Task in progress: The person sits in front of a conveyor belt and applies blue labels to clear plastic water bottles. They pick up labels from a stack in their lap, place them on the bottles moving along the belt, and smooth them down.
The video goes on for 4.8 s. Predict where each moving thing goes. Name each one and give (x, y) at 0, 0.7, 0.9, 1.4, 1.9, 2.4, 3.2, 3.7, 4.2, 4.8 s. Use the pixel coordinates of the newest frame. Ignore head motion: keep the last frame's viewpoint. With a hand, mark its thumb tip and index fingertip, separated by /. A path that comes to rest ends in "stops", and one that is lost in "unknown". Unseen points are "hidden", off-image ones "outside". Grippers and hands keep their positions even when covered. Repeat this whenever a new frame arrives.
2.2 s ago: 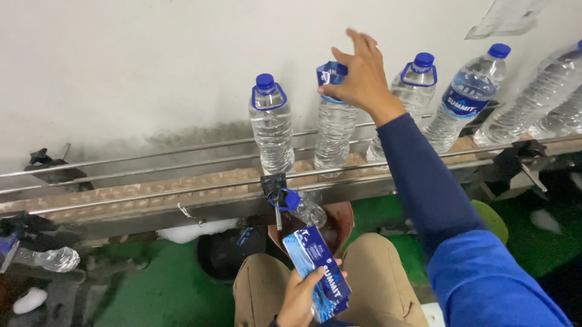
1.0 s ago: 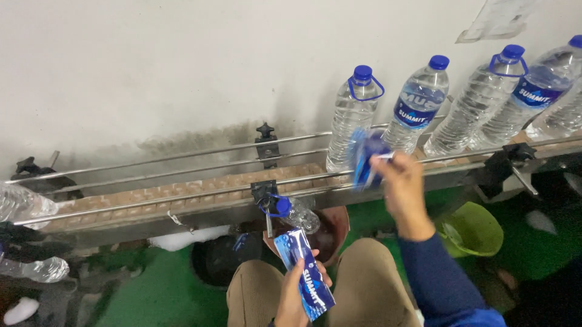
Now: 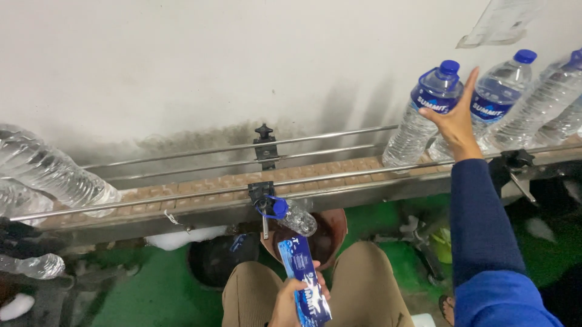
stack of blue labels: (305, 281) (293, 277) (249, 286) (246, 315) (256, 315) (250, 302) (251, 312) (258, 309) (268, 300) (205, 302)
blue sleeve label: (436, 98) (473, 105) (473, 105) hidden hidden hidden hidden hidden hidden hidden
blue sleeve label: hidden hidden (271, 278) (168, 137) (176, 125) (243, 143) (304, 134) stops
blue sleeve label: hidden hidden hidden hidden hidden hidden (126, 117) (160, 124) (233, 140) (412, 111)
left hand: (309, 281)/(319, 265) (305, 273)/(296, 264) (277, 275)/(260, 262) (242, 312)/(254, 294) (254, 310)/(262, 296) (259, 298)/(256, 290) (246, 305)/(262, 288) (261, 301)/(256, 291) (276, 293)/(269, 281) (237, 287)/(224, 284)
right hand: (419, 107)/(480, 68) (318, 263)/(312, 207) (278, 283)/(279, 269) (172, 138)/(166, 129) (171, 131)/(191, 73) (234, 166)/(280, 112) (135, 125)/(146, 129) (161, 138)/(177, 74) (226, 162)/(268, 102) (237, 291)/(231, 285)

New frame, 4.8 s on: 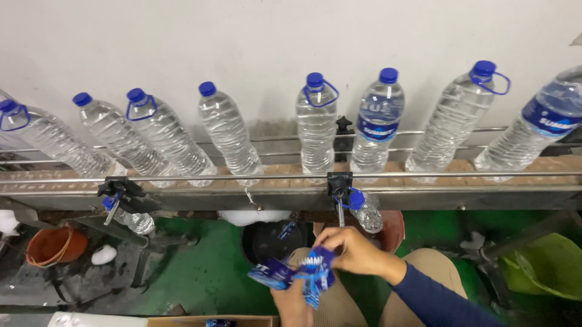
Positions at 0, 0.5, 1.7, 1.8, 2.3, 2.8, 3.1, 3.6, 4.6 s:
stack of blue labels: (277, 275) (327, 286) (292, 272) (294, 263) (355, 288) (356, 287) (347, 282) (334, 261) (374, 286)
blue sleeve label: (316, 267) (273, 73) (367, 120) stops
blue sleeve label: hidden hidden (316, 257) (336, 253) (332, 95) (383, 111) (413, 120) stops
blue sleeve label: hidden hidden hidden hidden hidden hidden hidden (496, 239) (510, 112)
left hand: (308, 268)/(294, 263) (328, 285)/(339, 272) (320, 266)/(301, 253) (316, 257)/(306, 247) (355, 280)/(364, 270) (360, 277)/(349, 268) (358, 277)/(352, 270) (356, 265)/(347, 258) (377, 288)/(390, 278)
right hand: (316, 268)/(312, 262) (263, 80)/(277, 89) (323, 270)/(320, 257) (345, 277)/(341, 267) (329, 113)/(323, 85) (371, 131)/(412, 73) (386, 173)/(440, 128) (412, 264)/(414, 270) (460, 125)/(545, 96)

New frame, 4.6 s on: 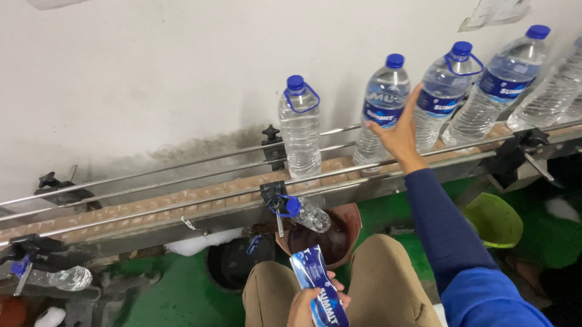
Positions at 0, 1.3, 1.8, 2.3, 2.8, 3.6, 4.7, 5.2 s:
stack of blue labels: (319, 288) (319, 304) (326, 307) (316, 292) (304, 293) (313, 292) stops
blue sleeve label: (385, 107) (474, 86) (474, 86) (474, 86) hidden hidden hidden hidden
blue sleeve label: hidden (316, 261) (314, 267) (312, 252) (332, 269) stops
left hand: (321, 289)/(334, 276) (329, 301)/(341, 314) (336, 310)/(344, 325) (323, 292)/(336, 299) (305, 283)/(318, 285) (320, 286)/(326, 282) (322, 286)/(323, 281) (320, 292)/(326, 288)
right hand: (365, 120)/(424, 85) (317, 298)/(299, 261) (319, 304)/(319, 288) (313, 288)/(308, 262) (326, 262)/(326, 265) (324, 270)/(326, 272) stops

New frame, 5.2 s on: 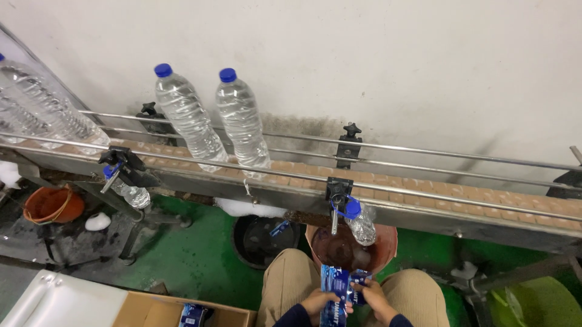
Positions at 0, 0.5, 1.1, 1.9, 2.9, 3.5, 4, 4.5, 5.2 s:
stack of blue labels: (334, 294) (335, 294) (330, 297) (338, 295) (356, 289) (348, 288) (341, 286) (298, 261) (343, 288)
blue sleeve label: (360, 286) (367, 274) (347, 79) (412, 130) outside outside outside outside hidden
blue sleeve label: hidden hidden hidden hidden (429, 100) (492, 114) (535, 144) outside outside
blue sleeve label: hidden hidden hidden hidden hidden hidden hidden (349, 262) (419, 113)
left hand: (342, 301)/(348, 299) (345, 296)/(347, 294) (335, 295)/(341, 297) (347, 295)/(345, 290) (363, 284)/(369, 281) (359, 281)/(347, 271) (354, 280)/(340, 265) (318, 259)/(315, 255) (349, 278)/(340, 266)
right hand: (351, 283)/(351, 280) (357, 272)/(360, 277) (341, 97)/(338, 91) (376, 152)/(448, 112) (407, 106)/(419, 87) (479, 116)/(513, 80) (501, 150)/outside (363, 272)/(359, 275) (398, 122)/(472, 75)

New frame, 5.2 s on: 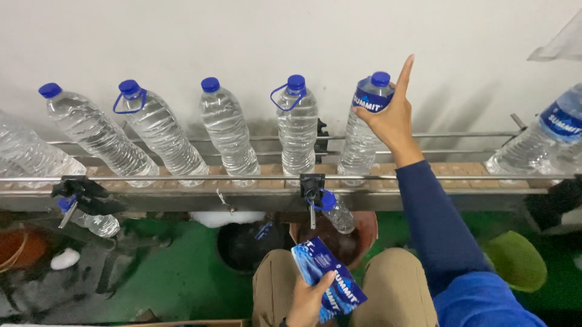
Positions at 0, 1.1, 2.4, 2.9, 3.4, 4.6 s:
stack of blue labels: (327, 277) (322, 280) (305, 269) (318, 276) (308, 271) (323, 279)
blue sleeve label: (372, 98) (461, 119) (461, 119) (461, 119) (461, 119) hidden
blue sleeve label: hidden hidden (305, 167) (318, 95) (360, 118) (360, 118)
left hand: (331, 266)/(322, 257) (325, 272)/(335, 262) (299, 257)/(316, 249) (324, 267)/(320, 263) (322, 261)/(314, 254) (332, 269)/(323, 262)
right hand: (355, 109)/(414, 57) (306, 83)/(312, 73) (306, 156)/(305, 160) (302, 109)/(335, 58) (330, 154)/(393, 115) (332, 117)/(398, 74)

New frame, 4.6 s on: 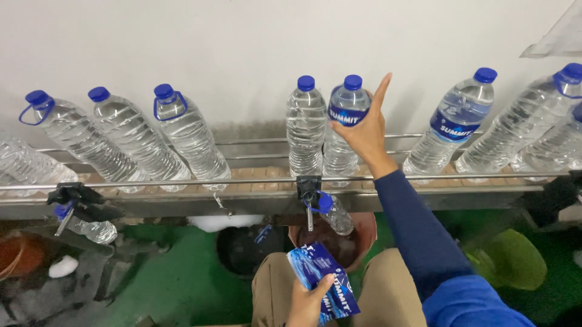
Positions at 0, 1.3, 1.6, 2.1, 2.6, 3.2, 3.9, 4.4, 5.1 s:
stack of blue labels: (323, 281) (313, 284) (321, 282) (299, 273) (321, 278) (329, 279) (272, 266) (330, 282) (308, 272)
blue sleeve label: (348, 110) (467, 124) (467, 124) (467, 124) (467, 124) hidden hidden hidden hidden
blue sleeve label: hidden (275, 100) (311, 103) (543, 116) (543, 116) (543, 116) (543, 116) (543, 116) hidden
blue sleeve label: hidden hidden hidden hidden (369, 95) (401, 99) (453, 120) stops
blue sleeve label: hidden hidden hidden hidden hidden hidden (320, 260) (320, 93) (389, 121)
left hand: (331, 271)/(322, 264) (315, 276)/(324, 267) (325, 274)/(316, 266) (316, 264)/(296, 261) (323, 272)/(335, 263) (338, 271)/(322, 262) (295, 262)/(290, 260) (333, 275)/(340, 268) (322, 264)/(302, 261)
right hand: (328, 119)/(392, 75) (275, 115)/(271, 80) (304, 120)/(345, 59) (329, 202)/(355, 154) (357, 104)/(359, 94) (381, 110)/(453, 69) (340, 268)/(340, 270) (307, 100)/(320, 62) (347, 174)/(404, 134)

